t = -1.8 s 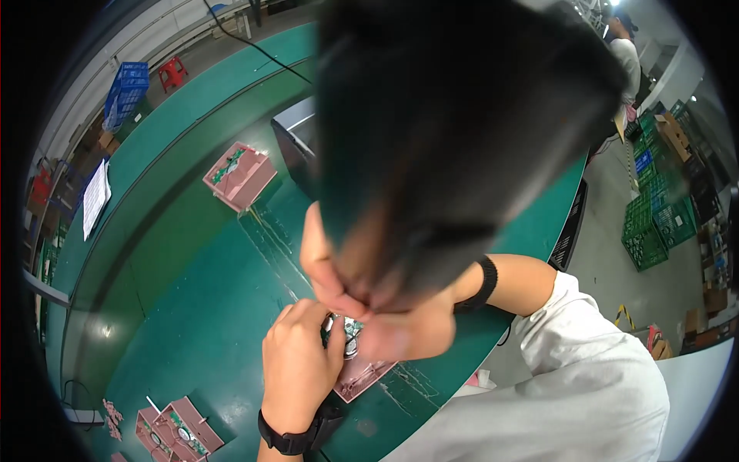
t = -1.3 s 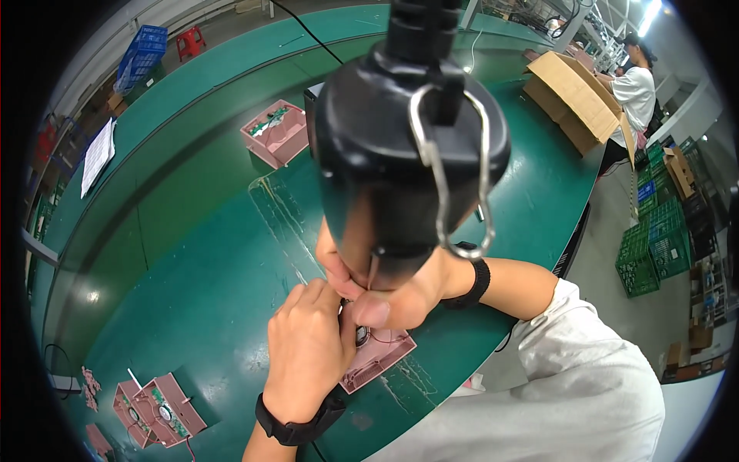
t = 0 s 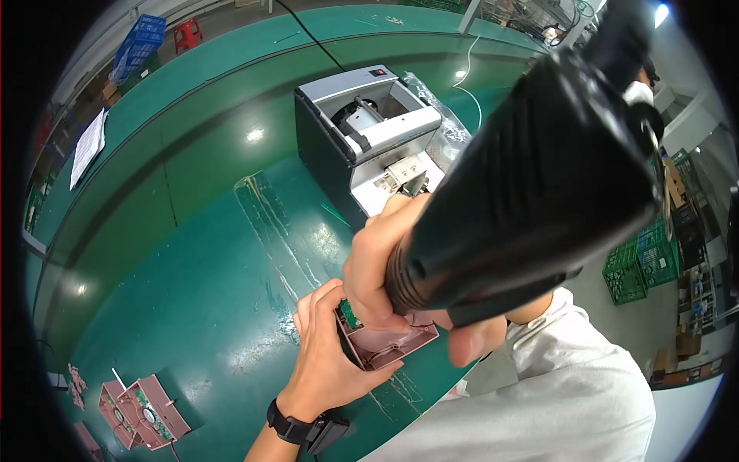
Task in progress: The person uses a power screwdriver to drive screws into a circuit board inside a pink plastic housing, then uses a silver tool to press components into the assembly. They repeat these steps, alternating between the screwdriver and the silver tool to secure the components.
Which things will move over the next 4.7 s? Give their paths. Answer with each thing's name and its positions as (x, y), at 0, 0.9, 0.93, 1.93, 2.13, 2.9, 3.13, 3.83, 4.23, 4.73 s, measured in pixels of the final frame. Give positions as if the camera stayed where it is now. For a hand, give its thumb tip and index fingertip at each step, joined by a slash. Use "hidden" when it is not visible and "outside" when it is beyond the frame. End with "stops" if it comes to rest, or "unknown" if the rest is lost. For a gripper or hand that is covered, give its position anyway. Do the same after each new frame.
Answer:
black power screwdriver: (514, 208) (493, 282) (494, 285) (484, 283) (471, 272) (429, 283) (414, 306) (405, 299) (418, 308) (444, 309)
right hand: (492, 395)/(399, 305) (460, 411)/(395, 347) (461, 411)/(397, 348) (471, 403)/(408, 347) (462, 410)/(397, 341) (487, 386)/(415, 310) (469, 409)/(407, 312) (461, 413)/(400, 320) (457, 408)/(448, 217) (450, 417)/(525, 150)

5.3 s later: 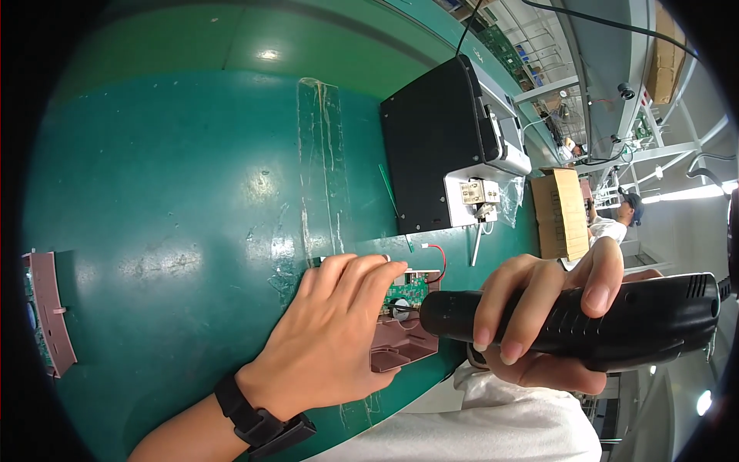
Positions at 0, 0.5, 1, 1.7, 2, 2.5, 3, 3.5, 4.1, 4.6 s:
black power screwdriver: (577, 322) (576, 309) (585, 304) (589, 281) (634, 236) (640, 252) (598, 291) (607, 254) (605, 211) (477, 271)
pink housing with circuit board: (398, 320) (400, 320) (400, 319) (387, 322) (398, 317) (392, 317) (384, 328) (377, 331) (392, 321) (385, 319)
left hand: (391, 358)/(401, 267) (392, 359)/(403, 267) (389, 361)/(406, 266) (376, 362)/(389, 272) (374, 365)/(397, 277) (359, 362)/(382, 273) (383, 363)/(384, 267) (371, 370)/(368, 277) (369, 365)/(389, 272) (362, 366)/(380, 279)
right hand: (618, 396)/(620, 291) (586, 406)/(588, 306) (606, 393)/(579, 306) (592, 362)/(555, 272) (649, 249)/(628, 219) (648, 263)/(631, 238) (526, 376)/(580, 276) (588, 325)/(589, 243) (590, 242)/(564, 190) (513, 229)/(513, 220)

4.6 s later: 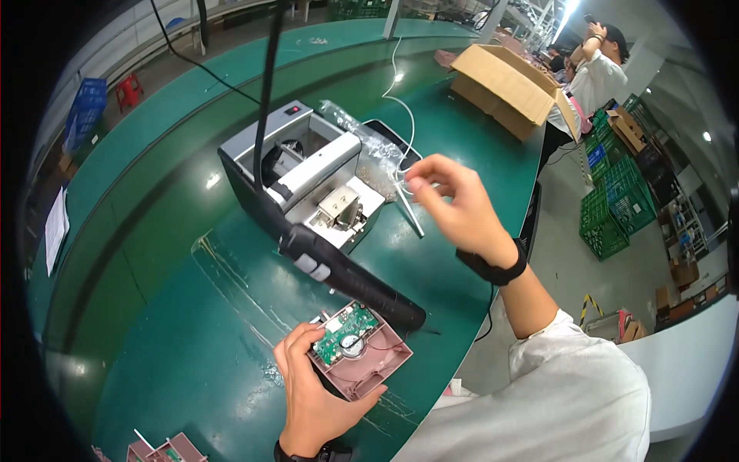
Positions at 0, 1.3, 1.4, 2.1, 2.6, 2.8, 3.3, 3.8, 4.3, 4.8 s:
pink housing with circuit board: (359, 350) (335, 421) (341, 423) (333, 427) stops
silver rod tool: (409, 209) (396, 358) (393, 357) (359, 438) (371, 447) (369, 447) (367, 450) (371, 436) stops
left hand: (376, 389)/(323, 333) (357, 454)/(314, 430) (358, 456)/(317, 432) (369, 456)/(326, 436) (367, 458)/(326, 435) (367, 458)/(326, 435) (366, 458)/(323, 438) (369, 454)/(322, 435) (369, 455)/(317, 429) (372, 453)/(317, 432)
right hand: (402, 197)/(400, 186) (386, 351)/(375, 348) (386, 356)/(375, 351) (336, 432)/(325, 423) (333, 432)/(325, 424) (333, 433)/(331, 425) (332, 433)/(332, 424) (341, 423)/(342, 419) (339, 418)/(335, 413) (340, 424)/(337, 415)

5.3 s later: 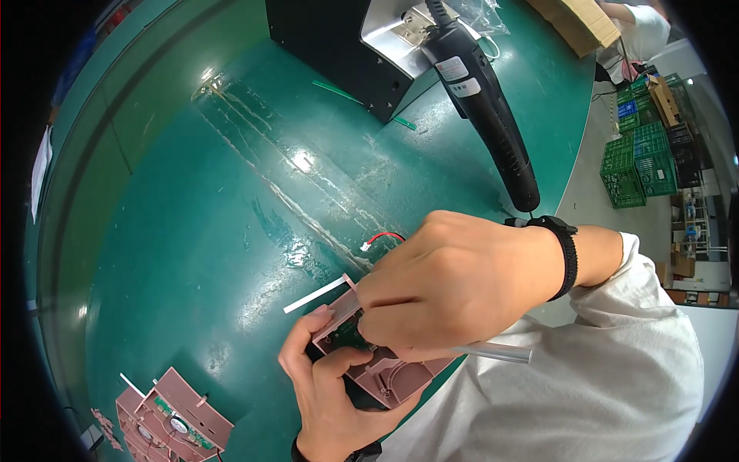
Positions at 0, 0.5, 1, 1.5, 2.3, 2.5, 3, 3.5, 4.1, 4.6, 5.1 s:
silver rod tool: (464, 348) (464, 351) (485, 341) (480, 325) (466, 357) stops
left hand: (421, 374)/(362, 348) (418, 375)/(362, 349) (419, 374)/(365, 353) (412, 373)/(366, 342) (413, 378)/(366, 339) (413, 378)/(366, 332) (413, 376)/(362, 331) (416, 375)/(360, 334) (419, 376)/(361, 338) unknown
right hand: (397, 340)/(401, 317) (394, 339)/(397, 315) (415, 342)/(416, 329) (407, 330)/(399, 322) (396, 344)/(404, 325) (401, 343)/(406, 325) (399, 341)/(398, 325) (397, 340)/(394, 322) (398, 340)/(393, 325) stops

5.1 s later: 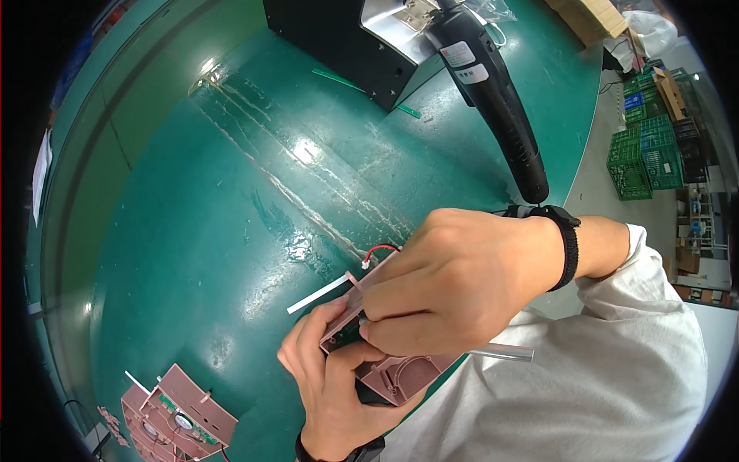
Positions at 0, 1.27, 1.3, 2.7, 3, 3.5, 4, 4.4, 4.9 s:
black power screwdriver: (494, 102) (494, 102) (494, 102) (494, 102) (494, 102) (494, 102) (494, 102) (489, 119) hidden
pink housing with circuit board: (382, 337) (380, 338) (379, 337) (381, 339) (385, 340) (419, 346) (454, 329) hidden hidden
silver rod tool: (477, 349) (479, 349) (480, 346) (486, 345) (504, 314) (632, 79) (516, 105) (514, 104) (508, 101)
left hand: (422, 370)/(370, 330) (422, 369)/(367, 342) (421, 369)/(366, 341) (412, 371)/(368, 348) (415, 369)/(373, 351) (404, 378)/(368, 347) (404, 360)/(341, 321) (149, 262)/(86, 246) (167, 404)/(157, 395)
right hand: (398, 335)/(393, 319) (401, 331)/(403, 315) (402, 330)/(404, 314) (406, 329)/(413, 311) (413, 330)/(410, 315) (594, 40)/(582, 25) (528, 94)/(518, 74) (481, 140)/(474, 87) (629, 2)/outside

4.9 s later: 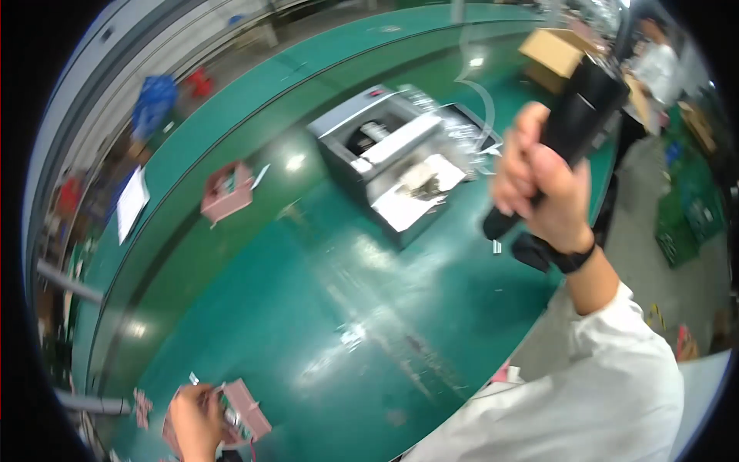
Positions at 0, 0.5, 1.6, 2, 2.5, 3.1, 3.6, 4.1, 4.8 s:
black power screwdriver: (560, 144) (471, 77) (325, 214) (318, 210) (469, 89) (474, 94) (373, 290) (324, 308) (339, 296)
pink housing with circuit board: (237, 413) (335, 350) (368, 342) (369, 340) (385, 328) (411, 319) (403, 323) (408, 322) (411, 321)
left hand: (214, 401)/(209, 393) (280, 342)/(281, 330) (352, 314)/(346, 308) (354, 320)/(337, 303) (396, 370)/(343, 306) (419, 360)/(376, 296) (420, 354)/(368, 294) stops
right hand: (525, 149)/(519, 136) (406, 108)/(425, 100) (299, 297)/(300, 263) (302, 287)/(303, 253) (430, 107)/(437, 95) (446, 95)/(447, 92) (371, 361)/(359, 306) (358, 364)/(345, 309) (363, 360)/(353, 309)

